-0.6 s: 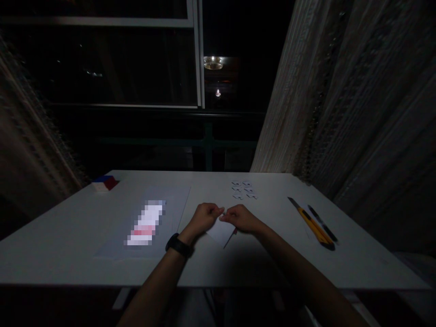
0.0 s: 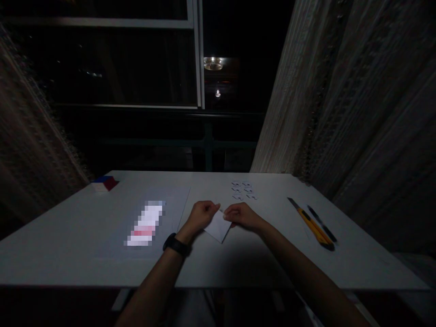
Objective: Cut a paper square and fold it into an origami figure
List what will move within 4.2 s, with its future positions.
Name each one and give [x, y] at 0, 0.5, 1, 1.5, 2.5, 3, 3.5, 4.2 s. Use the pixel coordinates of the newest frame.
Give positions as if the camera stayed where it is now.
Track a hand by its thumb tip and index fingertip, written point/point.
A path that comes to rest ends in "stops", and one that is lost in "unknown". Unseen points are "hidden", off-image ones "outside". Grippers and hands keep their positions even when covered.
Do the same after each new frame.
folded white paper: [218, 226] [221, 230] [219, 219] [223, 223] [236, 216] [226, 229] [219, 220] [226, 220]
left hand: [221, 206]/[216, 216] [223, 206]/[218, 216] [217, 200]/[213, 210] [224, 207]/[220, 215] [222, 205]/[225, 212] [225, 208]/[219, 217] [216, 201]/[211, 209] [224, 206]/[222, 213]
right hand: [225, 219]/[226, 220] [228, 217]/[226, 220] [230, 208]/[228, 210] [226, 210]/[229, 215] [235, 202]/[239, 208] [226, 214]/[227, 215] [233, 211]/[234, 214] [228, 209]/[230, 214]

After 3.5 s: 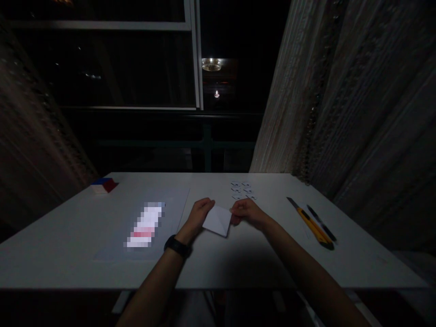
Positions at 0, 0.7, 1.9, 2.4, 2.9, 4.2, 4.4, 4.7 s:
folded white paper: [218, 221] [225, 220] [232, 215] [229, 221] [222, 212] [221, 205] [219, 208] [217, 211]
left hand: [215, 201]/[210, 210] [223, 206]/[221, 213] [223, 210]/[223, 212] [224, 209]/[223, 213] [217, 203]/[216, 206] [214, 198]/[224, 204] [215, 201]/[225, 203] [214, 202]/[222, 200]
right hand: [232, 211]/[233, 214] [226, 209]/[229, 214] [232, 200]/[234, 206] [228, 204]/[231, 210] [228, 202]/[232, 212] [220, 216]/[224, 197] [220, 216]/[224, 196] [223, 212]/[224, 196]

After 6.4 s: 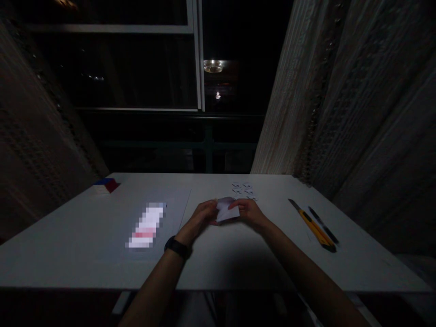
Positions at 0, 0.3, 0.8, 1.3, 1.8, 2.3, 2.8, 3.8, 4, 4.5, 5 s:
folded white paper: [227, 210] [227, 219] [220, 206] [224, 213] [224, 206] [220, 201] [219, 203] [222, 206] [222, 206] [224, 211] [224, 226]
right hand: [231, 216]/[230, 210] [229, 221]/[228, 215] [228, 224]/[223, 219] [228, 208]/[227, 215] [231, 202]/[227, 209] [228, 215]/[224, 215] [226, 226]/[220, 225] [226, 209]/[231, 206] [228, 206]/[231, 201] [232, 205]/[228, 199] [229, 210]/[223, 202]

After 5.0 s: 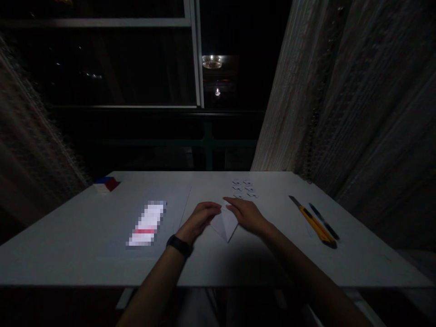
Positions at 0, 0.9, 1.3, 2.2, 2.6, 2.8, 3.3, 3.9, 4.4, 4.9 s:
folded white paper: [224, 223] [229, 219] [230, 219] [231, 217] [231, 215] [230, 214] [230, 219] [229, 219] [230, 223] [231, 223]

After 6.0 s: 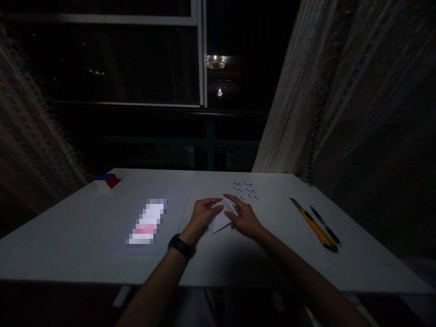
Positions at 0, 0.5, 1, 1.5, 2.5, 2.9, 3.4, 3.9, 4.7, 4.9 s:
folded white paper: [223, 216] [221, 215] [226, 220] [228, 218] [232, 216] [232, 217] [232, 216] [231, 217] [232, 222] [231, 222]
left hand: [225, 207]/[222, 201] [223, 204]/[221, 200] [222, 209]/[223, 207] [220, 209]/[223, 206] [221, 206]/[223, 204] [222, 208]/[224, 205] [223, 210]/[224, 206] [220, 209]/[224, 205] [224, 213]/[224, 212] [224, 213]/[223, 212]

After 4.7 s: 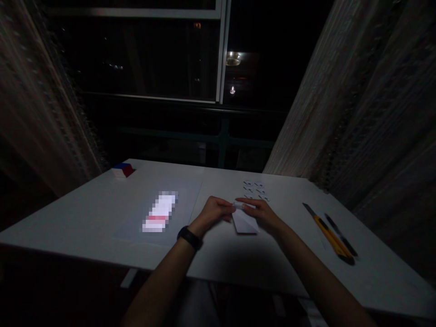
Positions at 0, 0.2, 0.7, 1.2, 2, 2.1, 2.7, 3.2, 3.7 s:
folded white paper: [244, 220] [243, 220] [242, 220] [240, 221] [239, 223] [239, 223] [237, 225] [237, 232] [231, 223]
right hand: [243, 207]/[237, 200] [242, 206]/[239, 197] [241, 208]/[237, 201] [241, 209]/[237, 201] [241, 214]/[237, 202] [241, 213]/[237, 201] [240, 215]/[235, 204] [235, 210]/[236, 214] [234, 205]/[235, 207]

